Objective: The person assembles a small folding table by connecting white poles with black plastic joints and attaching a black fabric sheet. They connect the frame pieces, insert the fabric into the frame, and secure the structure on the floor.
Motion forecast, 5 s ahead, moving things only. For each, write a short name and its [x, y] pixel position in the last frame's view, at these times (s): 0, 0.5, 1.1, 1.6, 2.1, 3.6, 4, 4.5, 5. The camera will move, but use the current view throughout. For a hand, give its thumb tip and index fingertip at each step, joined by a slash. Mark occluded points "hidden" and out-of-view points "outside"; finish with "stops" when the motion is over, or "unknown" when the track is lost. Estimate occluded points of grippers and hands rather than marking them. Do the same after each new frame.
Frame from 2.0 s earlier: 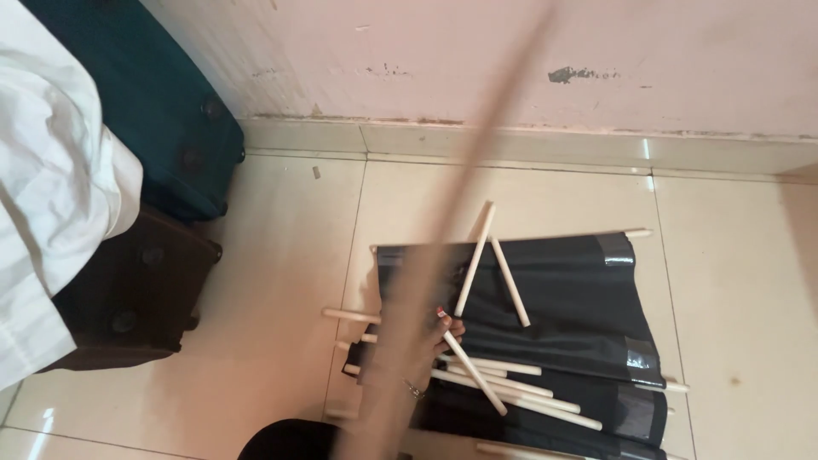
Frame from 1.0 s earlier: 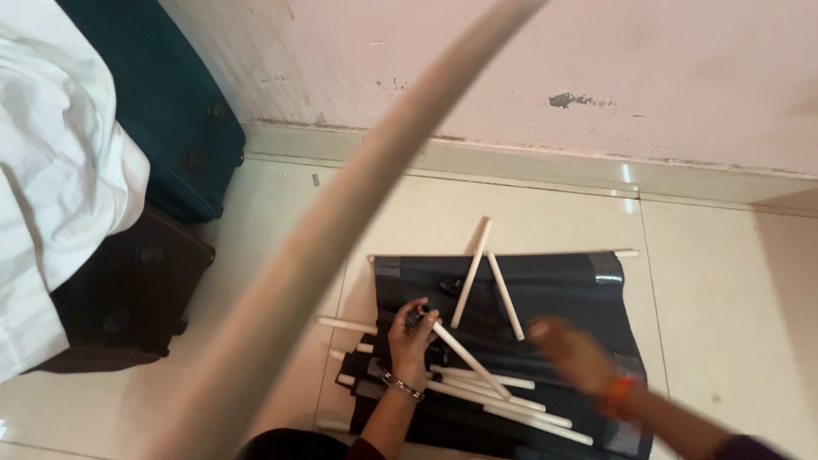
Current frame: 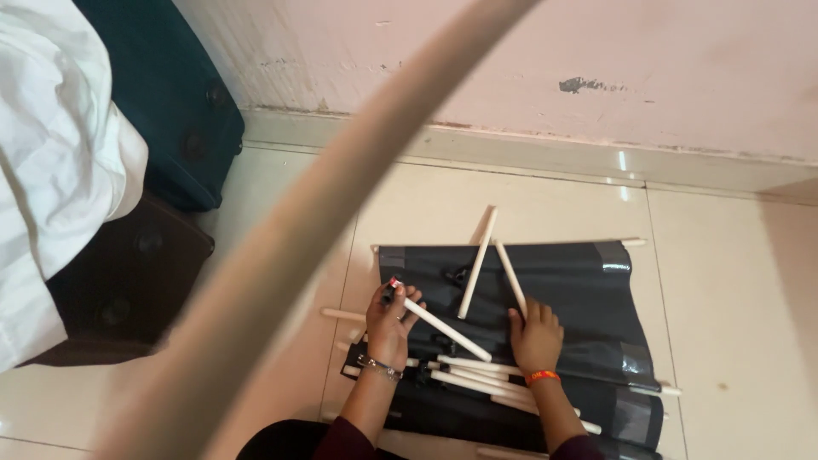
short white pole: [446, 328] [405, 294] [400, 265] [406, 261] stops
black plastic joint with red sticker: [391, 290] [353, 269] hidden hidden [452, 291] stops
short white pole: [514, 284] [529, 275] [532, 282] [534, 285] [530, 287] [470, 333] [467, 339] [479, 335] [465, 334]
black plastic joint with tape: [446, 344] [446, 344] [446, 344] [446, 344] hidden [415, 301] [411, 304] [431, 295] [450, 297]
left hand: [402, 286]/[402, 284] [365, 274]/[359, 261] [431, 312]/[454, 316] [439, 344]/[455, 326] [461, 352]/[455, 342] [427, 298]/[417, 292] [416, 301]/[408, 290] [438, 300]/[431, 289] [453, 307]/[451, 290]
right hand: [513, 310]/[522, 301] [535, 311]/[534, 294] [525, 311]/[526, 295] [522, 311]/[528, 296] [523, 311]/[526, 299] [446, 327]/[448, 316] [442, 328]/[447, 321] [459, 322]/[460, 310] [465, 330]/[456, 342]

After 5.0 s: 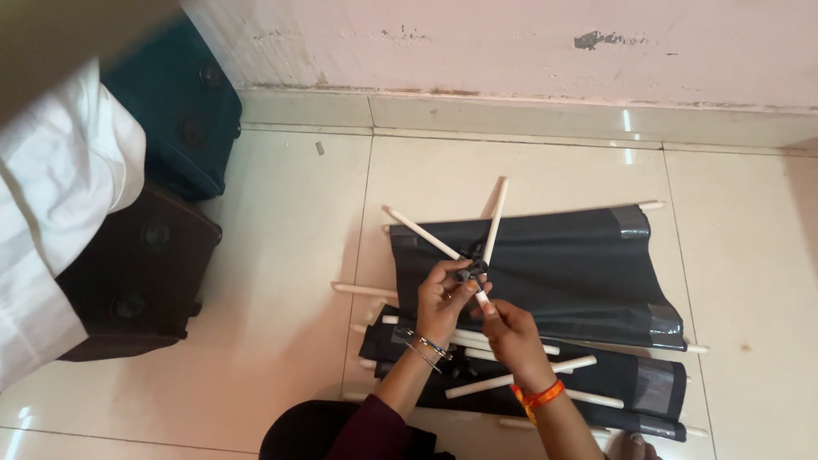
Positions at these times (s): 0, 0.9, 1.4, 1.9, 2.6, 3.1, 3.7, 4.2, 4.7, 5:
short white pole: [424, 234] [424, 234] [424, 234] [417, 253] [398, 278] [381, 300] [408, 330] [408, 341] [410, 291] [419, 320]
black plastic joint with red sticker: [470, 265] [470, 265] [466, 272] [461, 279] [454, 289] [474, 296] [493, 303] [515, 325] [503, 300] [532, 319]
short white pole: [488, 308] [554, 270] [586, 304] [588, 306] [592, 313] [590, 301] stops
black plastic joint with tape: [470, 271] [541, 238] [541, 257] [541, 259] [542, 271] [530, 269] stops
left hand: [473, 281]/[470, 264] [451, 277]/[456, 244] [458, 295]/[471, 264] [466, 289]/[467, 268] [477, 310]/[452, 275] [472, 301]/[475, 281] [494, 313]/[476, 308] [514, 341]/[505, 336] [484, 308]/[488, 302] [501, 330]/[493, 328]
right hand: [486, 304]/[477, 317] [544, 276]/[550, 264] [564, 279]/[565, 274] [564, 280]/[566, 276] [560, 289]/[568, 288] [488, 299]/[480, 284] [502, 297]/[491, 299] [518, 317]/[517, 321] [534, 292]/[521, 274] [514, 297]/[516, 318]

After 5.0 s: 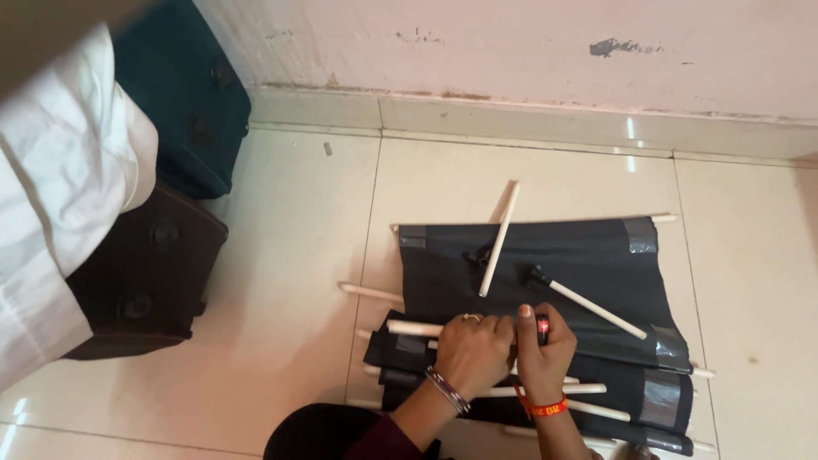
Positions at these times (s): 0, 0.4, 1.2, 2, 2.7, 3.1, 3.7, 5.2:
short white pole: [435, 330] [435, 321] [436, 304] [424, 318] hidden hidden [459, 306] [433, 286]
black plastic joint with red sticker: [541, 328] [534, 331] [522, 337] [504, 330] hidden hidden [446, 282] [385, 296]
black plastic joint with tape: [537, 276] [537, 276] [537, 276] [537, 276] [537, 276] [537, 276] [547, 284] [576, 263]
left hand: [509, 339]/[502, 336] [482, 340]/[475, 347] [495, 338]/[501, 327] [489, 327]/[497, 305] [504, 330]/[500, 322] [437, 314]/[475, 288] [472, 284]/[456, 299] [421, 275]/[412, 259]
right hand: [523, 305]/[524, 327] [559, 381]/[574, 374] [531, 316]/[525, 333] [517, 297]/[506, 314] [449, 345]/[465, 295] [396, 310]/[416, 261] [556, 297]/[562, 288] [557, 263]/[553, 283]

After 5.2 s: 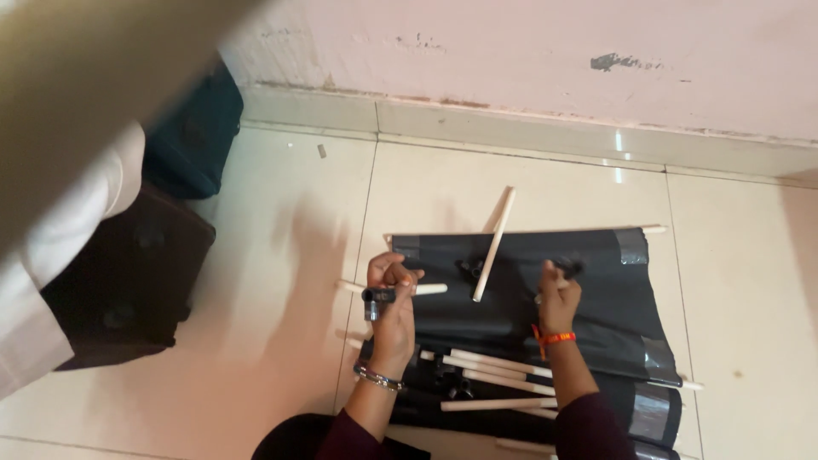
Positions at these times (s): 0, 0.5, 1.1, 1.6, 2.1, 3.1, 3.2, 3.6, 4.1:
short white pole: [424, 290] [424, 287] [425, 309] [437, 312] [407, 293] [416, 253] [404, 249] hidden hidden
black plastic joint with red sticker: [376, 300] [383, 265] [393, 265] [413, 275] [346, 275] [415, 281] [418, 280] [422, 272] [477, 181]
short white pole: hidden [517, 283] [521, 315] [526, 328] [521, 304] [478, 343] [484, 340] [482, 327] [497, 235]
black plastic joint with tape: [566, 268] [469, 266] [467, 329] [477, 338] [504, 290] [457, 336] [461, 330] [486, 294] [501, 199]
long white pole: [495, 244] [499, 243] [480, 312] [485, 331] [491, 278] [452, 344] [453, 345] [459, 381] [458, 292]
left hand: [413, 279]/[404, 262] [409, 275]/[400, 269] [390, 267]/[412, 267] [425, 281]/[431, 264] [367, 276]/[359, 257] [420, 288]/[433, 260] [423, 290]/[434, 262] [425, 278]/[434, 256] [461, 281]/[466, 276]
right hand: [547, 267]/[543, 287] [500, 274]/[481, 261] [479, 303]/[474, 284] [485, 318]/[478, 291] [519, 301]/[510, 277] [468, 340]/[456, 315] [470, 342]/[463, 320] [448, 324]/[442, 330] [466, 229]/[469, 232]

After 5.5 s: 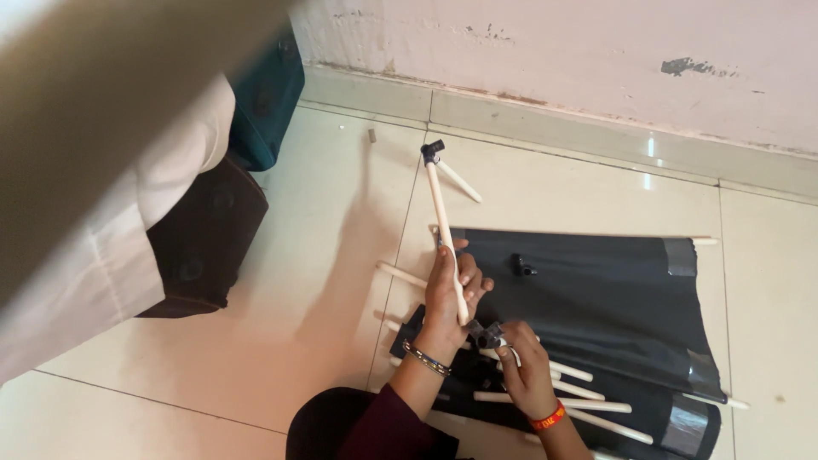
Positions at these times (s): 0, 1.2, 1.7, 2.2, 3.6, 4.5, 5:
short white pole: [458, 179] [496, 129] [521, 158] [558, 94] [466, 106] [423, 154] [424, 151]
black plastic joint with red sticker: [432, 151] [451, 113] [464, 155] [505, 95] [450, 79] [400, 117] [385, 129]
short white pole: [509, 350] [535, 310] [609, 330] [533, 278] [475, 286] [457, 302] [449, 298]
black plastic joint with tape: [487, 335] [481, 328] [524, 362] [480, 313] [443, 311] [424, 299] [420, 302]
long white pole: [447, 240] [460, 221] [489, 257] [486, 210] [438, 195] [409, 206] [393, 213]
left hand: [442, 246]/[464, 246] [457, 254]/[480, 275] [489, 283]/[508, 307] [474, 257]/[488, 271] [436, 241]/[453, 231] [416, 238]/[420, 224] [416, 253]/[380, 219]
right hand: [500, 344]/[495, 337] [508, 331]/[517, 307] [557, 333]/[541, 344] [490, 308]/[483, 303] [500, 354]/[504, 344] stops

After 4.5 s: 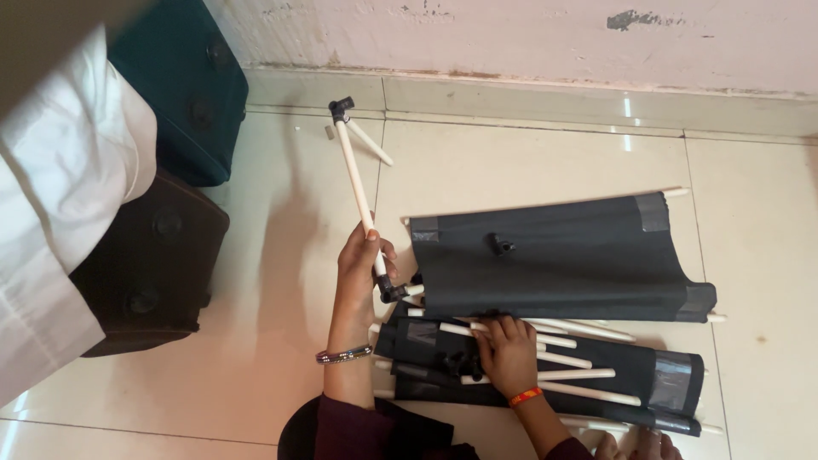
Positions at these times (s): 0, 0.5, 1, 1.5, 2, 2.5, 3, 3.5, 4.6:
black plastic joint with red sticker: [340, 109] [330, 123] [318, 146] [332, 166] stops
long white pole: [362, 198] [351, 208] [337, 221] [354, 231] stops
long white pole: [562, 326] [562, 326] [562, 326] [562, 326] [562, 326] [555, 323] [573, 326] [556, 347] [525, 281]
black plastic joint: [501, 244] [501, 244] [501, 244] [501, 244] [501, 244] [501, 244] [501, 244] [501, 244] [481, 259]
left hand: [373, 230]/[379, 215] [380, 245]/[339, 215] [370, 252]/[333, 227] [417, 265]/[390, 246] [481, 318]/[491, 286] [476, 320]/[481, 298] [468, 321]/[470, 315] [465, 317]/[472, 321] [490, 270]/[485, 236]
right hand: [476, 330]/[483, 322] [478, 330]/[487, 321] [501, 327]/[496, 316] [525, 321]/[514, 301] [523, 323]/[525, 311] [521, 324]/[521, 312] [525, 309]/[527, 298] [507, 335]/[504, 325] [491, 271]/[487, 243]

